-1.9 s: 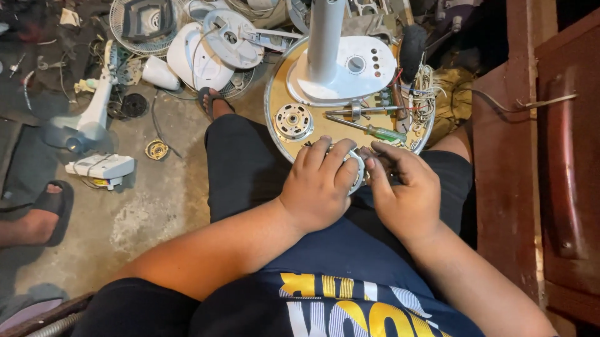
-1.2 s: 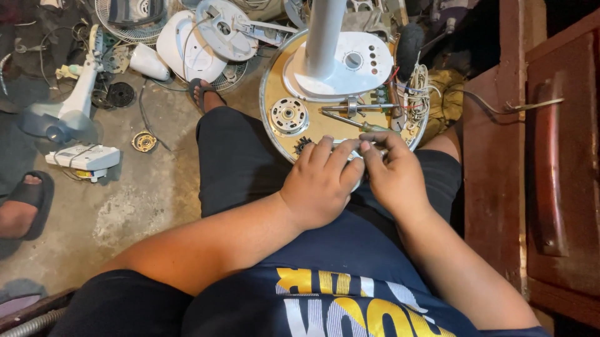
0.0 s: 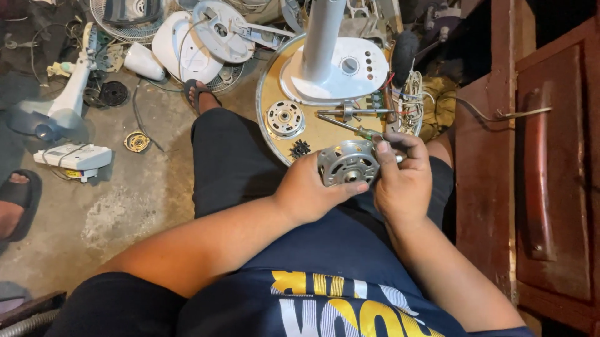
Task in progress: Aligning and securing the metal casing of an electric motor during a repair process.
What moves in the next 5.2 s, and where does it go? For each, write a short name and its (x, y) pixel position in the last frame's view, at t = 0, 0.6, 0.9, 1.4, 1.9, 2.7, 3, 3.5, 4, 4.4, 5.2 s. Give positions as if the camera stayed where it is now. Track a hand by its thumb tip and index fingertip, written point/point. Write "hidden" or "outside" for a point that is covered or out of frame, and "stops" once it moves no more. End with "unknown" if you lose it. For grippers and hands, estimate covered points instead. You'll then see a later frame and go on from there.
folded dark sandpaper piece: (386, 142) (388, 146) (387, 155) (393, 154) (386, 154) (368, 151) (365, 146) (375, 140) (399, 141) (405, 142) (406, 142)
left hand: (367, 190)/(349, 167) (369, 188)/(347, 167) (362, 188)/(346, 170) (353, 190)/(341, 172) (363, 175)/(353, 159) (332, 135)/(342, 157) (334, 138)/(344, 157) (342, 144)/(347, 158) (340, 145)/(342, 144) (351, 163)/(340, 151) (355, 183)/(328, 181)
right hand: (385, 145)/(392, 138) (381, 156)/(398, 130) (375, 163)/(400, 129) (402, 155)/(399, 137) (384, 161)/(401, 133) (366, 163)/(371, 143) (364, 159)/(368, 138) (377, 154)/(399, 125) (401, 151)/(444, 120) (403, 147)/(407, 134) (409, 147)/(390, 153)

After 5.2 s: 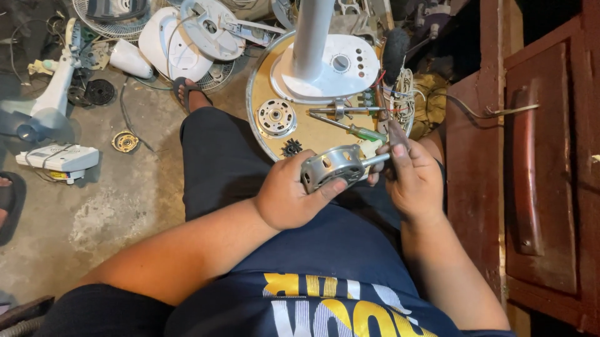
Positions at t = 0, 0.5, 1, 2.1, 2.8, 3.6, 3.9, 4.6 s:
metal motor casing with side shaft: (334, 168) (335, 181) (336, 183) (348, 186) (349, 189) (352, 187) (355, 189) (350, 186)
folded dark sandpaper piece: (397, 137) (398, 135) (413, 145) (415, 152) (420, 158) (429, 153) (427, 152) (419, 155)
left hand: (346, 180)/(319, 178) (346, 192)/(324, 176) (350, 198)/(325, 183) (354, 200)/(336, 193) (348, 198)/(335, 197) (349, 195)/(337, 194) (350, 199)/(339, 196) (330, 204)/(333, 195)
right hand: (399, 143)/(381, 149) (401, 144)/(390, 141) (404, 154)/(410, 130) (418, 162)/(425, 144) (433, 154)/(423, 146) (417, 159)/(426, 146) (426, 157)/(418, 147) (412, 167)/(420, 162)

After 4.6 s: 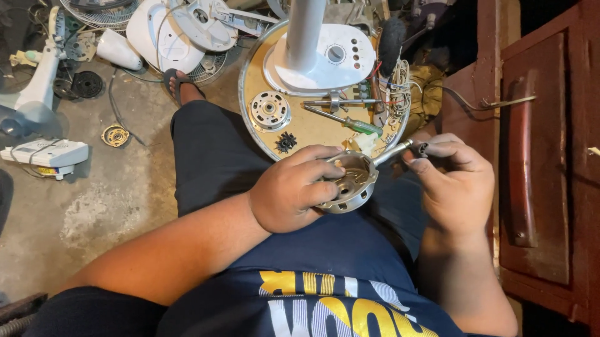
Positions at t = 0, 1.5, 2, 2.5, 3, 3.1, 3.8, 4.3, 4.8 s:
metal motor casing with side shaft: (349, 183) (354, 181) (353, 182) (350, 182) (346, 169) (343, 163) (354, 173) (359, 174) (354, 175)
folded dark sandpaper piece: (420, 151) (417, 152) (411, 151) (413, 146) (411, 143) (413, 144) (405, 145) (378, 165) (369, 167)
left hand: (329, 201)/(332, 191) (351, 189)/(339, 189) (335, 202)/(336, 191) (334, 203)/(334, 191) (332, 177)/(334, 170) (323, 171)/(342, 163) (381, 168)/(371, 138) (378, 163)/(352, 173) (366, 170)/(355, 167)
right hand: (413, 163)/(421, 157) (414, 152)/(421, 135) (413, 155)/(403, 126) (411, 156)/(429, 148) (405, 150)/(402, 140) (404, 149)/(404, 137) (423, 143)/(395, 122) (372, 175)/(382, 152) (385, 173)/(382, 145)

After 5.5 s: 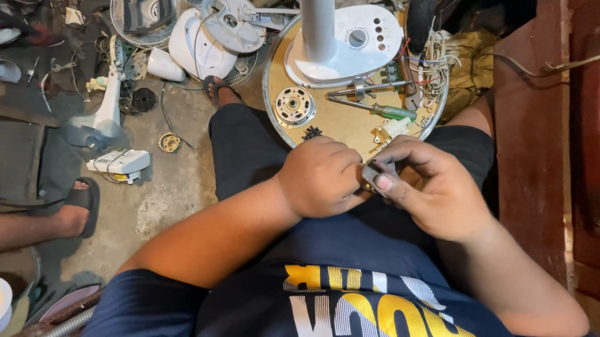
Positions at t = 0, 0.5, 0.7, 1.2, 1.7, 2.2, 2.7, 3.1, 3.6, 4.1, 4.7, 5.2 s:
metal motor casing with side shaft: (362, 185) hidden hidden hidden hidden hidden hidden hidden (354, 174) (319, 148) (355, 142) (408, 103)
folded dark sandpaper piece: (375, 175) (373, 179) (374, 170) (375, 164) (374, 171) (371, 164) (376, 168) (372, 165) (406, 157) hidden hidden (351, 132)
left hand: (370, 184)/(359, 173) (370, 183)/(352, 175) (373, 164)/(348, 165) (370, 175)/(351, 161) (369, 180)/(352, 167) (363, 176)/(343, 164) (366, 175)/(348, 162) (363, 174)/(347, 159) (365, 166)/(335, 165) (325, 96)/(316, 121) (347, 86)/(345, 111) (326, 129)/(329, 131)
right hand: (383, 183)/(378, 169) (376, 188)/(368, 168) (380, 174)/(384, 167) (380, 164)/(390, 162) (377, 173)/(390, 169) (373, 164)/(391, 169) (378, 163)/(395, 168) (373, 152)/(384, 169) (412, 142)/(405, 151) (342, 126)/(350, 114) (343, 148)/(360, 141) (402, 102)/(423, 101)

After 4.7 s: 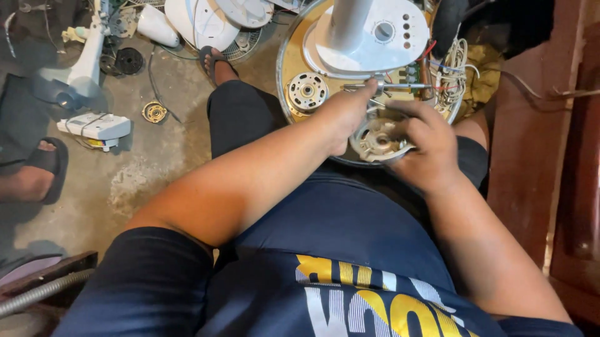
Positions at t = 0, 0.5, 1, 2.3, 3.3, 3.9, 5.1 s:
metal motor casing with side shaft: (380, 137) (435, 104) (468, 122) (409, 164) (423, 166) (429, 165) (426, 152)
folded dark sandpaper piece: hidden (370, 125) (372, 130) (354, 125) (385, 115) (400, 106) (391, 107)
left hand: (383, 76)/(370, 103) (344, 120)/(346, 121) (360, 122)/(373, 109) (362, 111)/(363, 96) (378, 100)/(392, 87) (394, 109)/(406, 84) (377, 98)/(377, 84)
right hand: (366, 141)/(387, 136) (430, 102)/(450, 104) (494, 131)/(482, 107) (397, 173)/(419, 173) (403, 176)/(431, 154) (453, 157)/(428, 139) (451, 138)/(431, 120)

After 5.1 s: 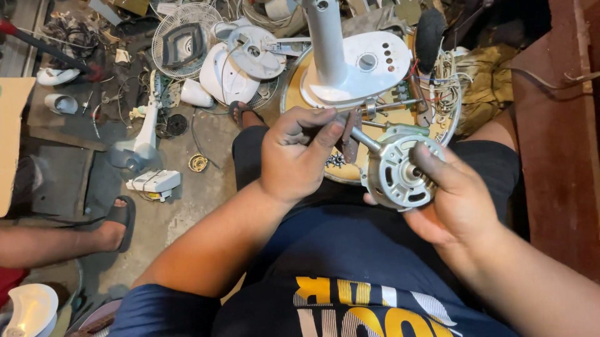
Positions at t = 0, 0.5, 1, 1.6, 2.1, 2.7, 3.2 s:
metal motor casing with side shaft: (404, 168) (407, 157) (421, 140) (418, 136) (422, 138) (416, 135) (461, 159)
folded dark sandpaper piece: (351, 137) (346, 123) (348, 124) (347, 114) (348, 114) (343, 120) (356, 154)
left hand: (337, 132)/(334, 121) (333, 121)/(331, 115) (333, 121)/(333, 115) (333, 115)/(328, 110) (335, 116)/(332, 111) (322, 118)/(323, 112) (337, 144)/(345, 130)
right hand: (420, 153)/(405, 139) (398, 162)/(395, 143) (412, 151)/(422, 128) (425, 121)/(418, 113) (435, 124)/(423, 113) (431, 123)/(423, 109) (493, 160)/(490, 149)

